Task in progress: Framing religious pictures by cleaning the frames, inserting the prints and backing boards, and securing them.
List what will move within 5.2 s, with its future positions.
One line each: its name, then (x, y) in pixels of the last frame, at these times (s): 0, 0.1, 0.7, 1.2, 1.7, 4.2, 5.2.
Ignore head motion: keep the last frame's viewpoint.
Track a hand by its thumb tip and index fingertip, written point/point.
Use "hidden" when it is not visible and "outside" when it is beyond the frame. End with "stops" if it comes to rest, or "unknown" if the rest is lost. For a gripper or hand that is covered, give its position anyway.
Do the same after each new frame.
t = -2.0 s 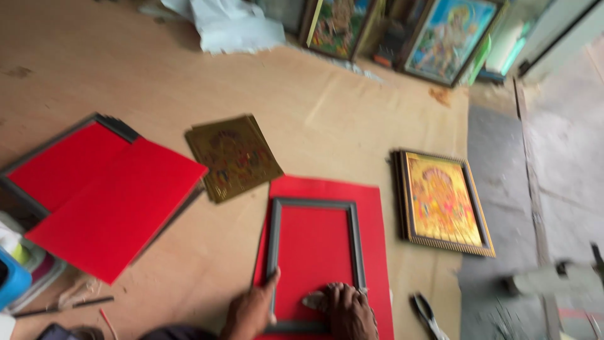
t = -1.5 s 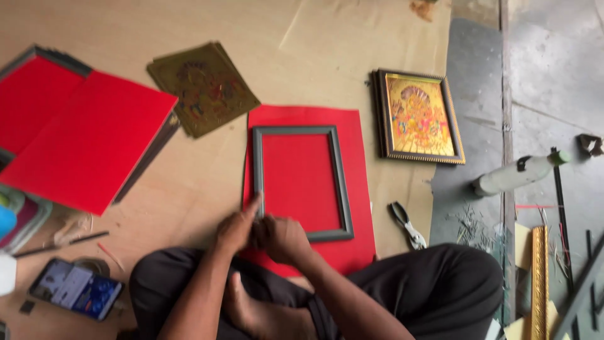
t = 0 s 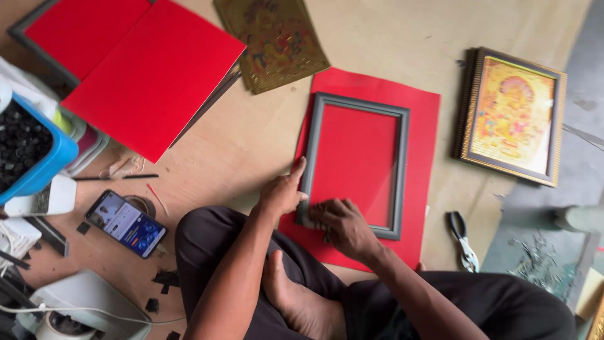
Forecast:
checked cleaning cloth: (317, 219) (335, 236) (330, 236) (364, 123) (355, 196) hidden outside
gold foil deity print: (272, 36) (272, 36) (272, 36) (272, 36) (272, 36) outside outside
left hand: (303, 198)/(300, 158) (306, 199)/(299, 158) (307, 197)/(294, 162) (306, 194)/(300, 154) (305, 190)/(300, 150) (494, 318)/(505, 318) (485, 327)/(477, 323)
right hand: (330, 231)/(314, 208) (351, 248)/(330, 224) (346, 236)/(333, 218) (378, 126)/(378, 111) (356, 203)/(363, 211) outside outside/(535, 327)

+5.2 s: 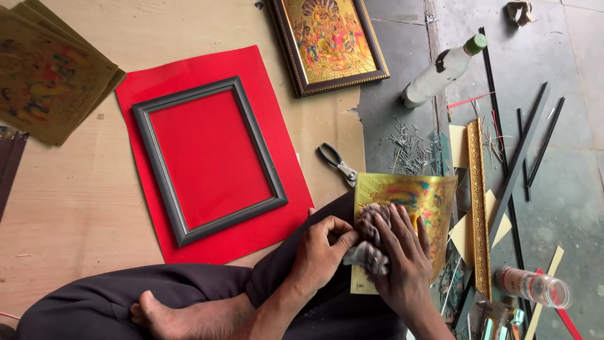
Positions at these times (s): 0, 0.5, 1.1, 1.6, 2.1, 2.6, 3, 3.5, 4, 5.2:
checked cleaning cloth: (372, 241) (378, 229) (438, 190) (441, 203) (345, 257) (364, 262) (367, 263) (403, 240) (410, 236) (411, 255)
gold foil deity print: (406, 222) (412, 231) (359, 266) (350, 263) (408, 250) (416, 255) (408, 255) (393, 254) (334, 259) (284, 216)
left hand: (356, 233)/(352, 232) (367, 248)/(360, 248) (302, 257)/(295, 263) (274, 253)/(271, 262) (343, 264)/(339, 262) (347, 268)/(346, 259) (356, 268)/(353, 266) (320, 267)/(313, 268) (251, 280)/(247, 289) (191, 254)/(191, 258)
right hand: (375, 256)/(379, 215) (373, 235)/(390, 193) (440, 192)/(429, 185) (439, 209)/(431, 203) (353, 279)/(353, 244) (362, 278)/(372, 245) (365, 277)/(376, 246) (411, 267)/(421, 224) (418, 257)/(434, 218) (414, 265)/(423, 241)

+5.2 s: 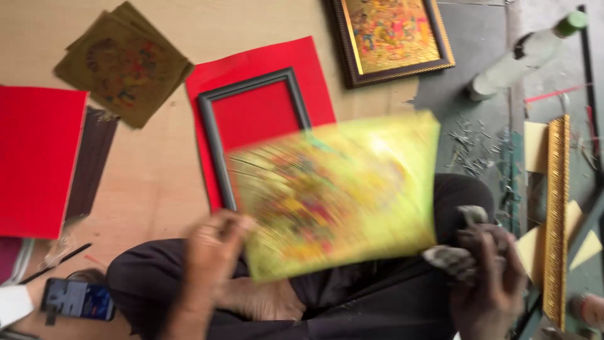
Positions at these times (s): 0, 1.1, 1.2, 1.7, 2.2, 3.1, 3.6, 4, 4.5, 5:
gold foil deity print: (332, 196) (212, 147) (205, 147) (188, 146) (202, 145) (159, 170) (159, 170) (159, 170) (159, 170) hidden
red and white backing board: (34, 161) (34, 161) (34, 161) (34, 161) (34, 161) (34, 161) (18, 139) (126, 71) (275, 128) (266, 136)
left hand: (246, 221)/(246, 225) (259, 187)/(261, 189) (256, 188)/(260, 190) (256, 189)/(260, 187) (265, 196)/(260, 180) (243, 171)/(219, 145) (43, 203)/(16, 187) (72, 177)/(96, 185) (221, 170)/(215, 169) (229, 173)/(210, 163)
right hand: (466, 261)/(479, 236) (380, 192)/(385, 175) (320, 203)/(311, 173) (294, 204)/(283, 180) (313, 169)/(309, 154) (311, 177)/(303, 159) (306, 177)/(303, 160) (289, 170)/(289, 153) (303, 147)/(313, 120) (294, 157)/(306, 123)

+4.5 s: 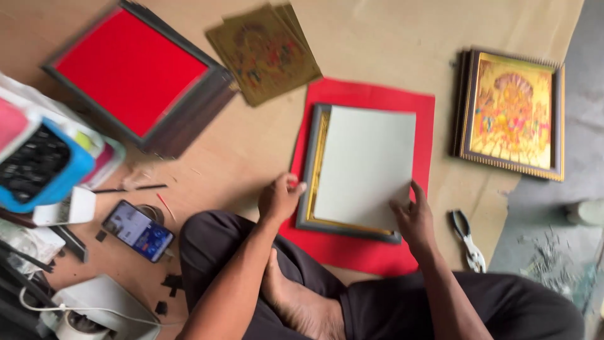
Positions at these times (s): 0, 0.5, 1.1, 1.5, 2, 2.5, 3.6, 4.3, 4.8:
red and white backing board: (364, 168) (350, 167) (352, 173) (352, 173) (352, 171) (352, 173) (344, 186) stops
small metal nail: hidden hidden hidden hidden hidden hidden hidden (545, 253) (566, 251)
left hand: (305, 186)/(297, 182) (309, 191)/(295, 174) (312, 196)/(299, 167) (314, 200)/(310, 171) (317, 213)/(312, 174) (314, 220)/(311, 177) (383, 147)/(385, 127) (383, 142)/(386, 126) (378, 145)/(386, 132)
right hand: (391, 201)/(410, 180) (376, 205)/(399, 179) (374, 211)/(394, 184) (370, 230)/(389, 187) (367, 232)/(385, 189) (369, 233)/(390, 188) (490, 237)/(494, 207) (544, 257)/(551, 260) (568, 259)/(569, 255)

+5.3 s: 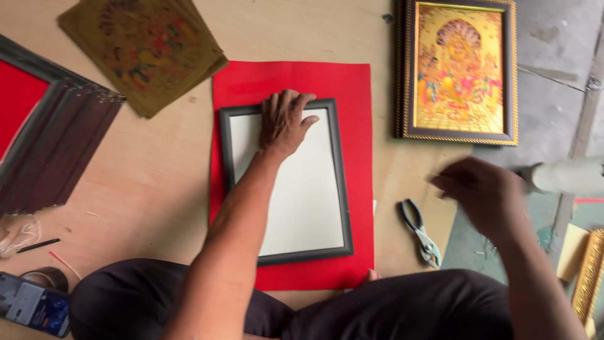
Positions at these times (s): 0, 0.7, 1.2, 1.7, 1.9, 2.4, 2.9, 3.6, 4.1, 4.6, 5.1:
black-handled pliers: (420, 233) (420, 233) (419, 236) (418, 239) (419, 240) (405, 208) (354, 123) (319, 79) (309, 87) (303, 88) (295, 84)
small metal nail: (431, 180) (303, 128) (303, 128) (303, 128) (303, 128) hidden hidden (308, 115) (304, 120) (303, 119) hidden
left hand: (316, 118)/(311, 98) (308, 112)/(305, 102) (313, 120)/(304, 112) (315, 120)/(301, 122) (310, 112)/(301, 115) (310, 122)/(301, 102) (311, 116)/(300, 107) (307, 112)/(297, 102) (304, 112)/(291, 107) (304, 110)/(293, 101) (302, 105)/(293, 98)
right hand: (441, 181)/(441, 176) (320, 137)/(324, 132) (330, 149)/(332, 141) (411, 245)/(422, 232) (414, 239)/(420, 233) (397, 204)/(408, 202) (391, 79)/(365, 87) (327, 82)/(320, 46) (324, 99)/(309, 54) (314, 113)/(311, 54) (303, 107)/(307, 46)

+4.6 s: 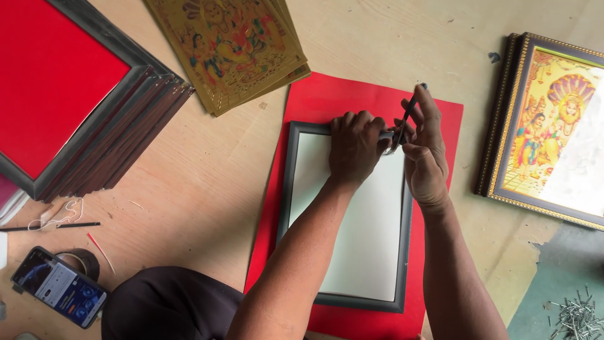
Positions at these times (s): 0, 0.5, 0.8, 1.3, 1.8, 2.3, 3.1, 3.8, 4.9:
black-handled pliers: (405, 123) (394, 117) (389, 118) (524, 240) outside outside (426, 189) (357, 133) (329, 109)
small metal nail: (388, 150) hidden hidden hidden (413, 127) (413, 127) (413, 127) hidden hidden
small metal nail: hidden hidden hidden hidden hidden hidden (415, 194) (342, 147) (328, 132)
left hand: (390, 140)/(381, 129) (389, 135)/(382, 126) (385, 132)/(379, 129) (403, 154)/(406, 125) (343, 136)/(344, 110) (343, 139)/(342, 115) (335, 142)/(330, 115) (341, 142)/(332, 135) (334, 127)/(323, 117)
right hand: (409, 151)/(421, 88) (399, 142)/(420, 79) (405, 126)/(415, 89) unknown

